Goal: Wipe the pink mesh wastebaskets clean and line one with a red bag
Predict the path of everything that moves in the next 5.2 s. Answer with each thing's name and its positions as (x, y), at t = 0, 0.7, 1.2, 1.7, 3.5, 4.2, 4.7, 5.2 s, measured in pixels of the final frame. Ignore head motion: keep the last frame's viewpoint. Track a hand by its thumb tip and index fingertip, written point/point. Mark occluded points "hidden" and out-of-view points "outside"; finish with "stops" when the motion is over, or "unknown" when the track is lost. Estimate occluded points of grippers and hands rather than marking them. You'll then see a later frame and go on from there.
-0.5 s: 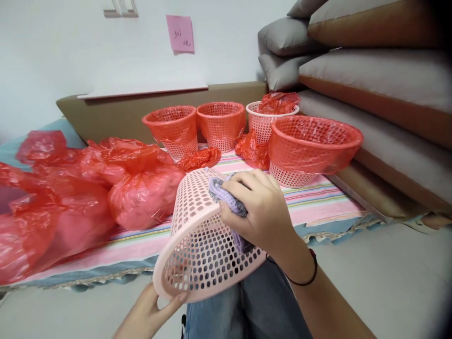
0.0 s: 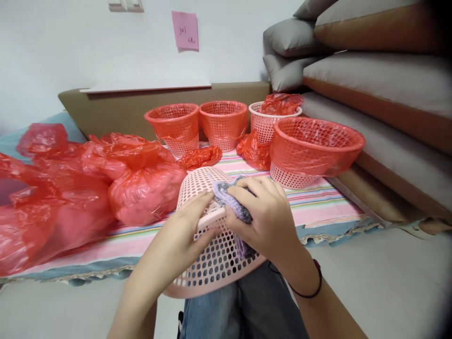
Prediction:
pale pink mesh wastebasket: (212, 234) (227, 230) (221, 230) (223, 230) hidden (220, 179) (224, 178) (224, 178)
purple-gray cleaning cloth: (235, 211) (283, 232) (260, 201) (267, 209) (266, 196) (273, 203) stops
left hand: (217, 225)/(218, 191) (216, 205)/(232, 185) (213, 205)/(228, 185) (213, 210)/(229, 191) unknown
right hand: (226, 207)/(226, 202) (289, 204)/(282, 205) (260, 185)/(256, 182) (270, 191)/(265, 185) (263, 202)/(265, 190) (261, 201)/(258, 191) (270, 208)/(266, 203) (273, 210)/(269, 210)

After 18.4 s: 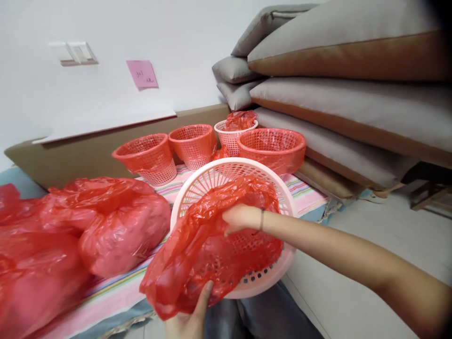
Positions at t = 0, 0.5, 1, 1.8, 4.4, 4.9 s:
pale pink mesh wastebasket: (233, 227) (225, 224) (219, 221) (211, 220) (217, 231) (217, 231)
empty red plastic bag: (212, 245) (206, 245) (200, 243) (206, 238) (218, 245) (220, 243)
left hand: (207, 275)/(189, 267) (198, 276)/(183, 265) (192, 273)/(180, 265) (194, 272)/(174, 260) unknown
right hand: (228, 241)/(231, 230) (261, 259)/(262, 262) (269, 245)/(265, 258) (267, 227)/(258, 227) (263, 189)/(262, 179) (261, 180)/(261, 174)

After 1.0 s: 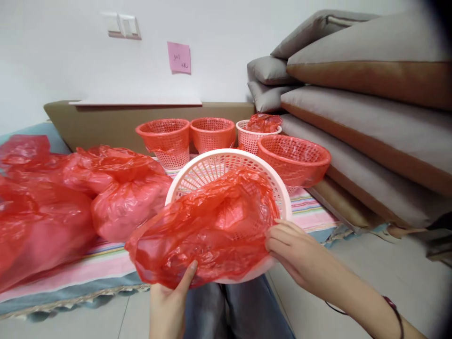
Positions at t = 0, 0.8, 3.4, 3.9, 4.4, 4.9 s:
pale pink mesh wastebasket: (228, 215) (221, 212) (228, 223) (224, 223) (229, 220) (231, 211)
empty red plastic bag: (207, 231) (213, 227) (226, 236) (225, 236) (226, 230) (221, 226)
right hand: (276, 251)/(270, 262) (276, 232)/(266, 230) (285, 192)/(283, 183) (280, 184)/(280, 179) (280, 175)/(280, 173) (280, 176)/(278, 174)

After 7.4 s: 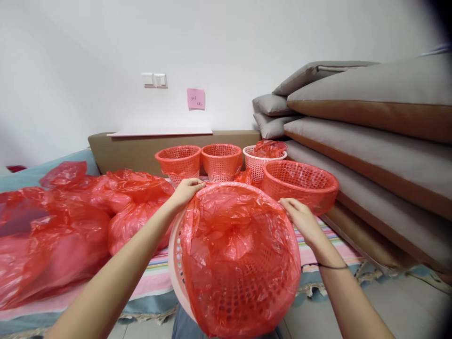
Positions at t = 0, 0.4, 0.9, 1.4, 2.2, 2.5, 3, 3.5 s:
pale pink mesh wastebasket: (234, 257) (232, 254) (235, 260) (231, 258) (235, 236) (238, 233) (235, 239) (234, 242)
empty red plastic bag: (239, 258) (235, 256) (235, 259) (231, 258) (231, 239) (235, 235) (235, 239) (233, 242)
left hand: (212, 184)/(204, 189) (203, 191)/(198, 189) (181, 201)/(178, 193) (187, 214)/(184, 210) (174, 257)/(168, 269) (181, 261)/(177, 272) unknown
right hand: (278, 201)/(275, 207) (275, 218)/(272, 196) (278, 218)/(274, 196) (272, 218)/(268, 196) (276, 212)/(276, 193) (277, 211)/(279, 193) (275, 213)/(275, 194) (277, 215)/(276, 196)

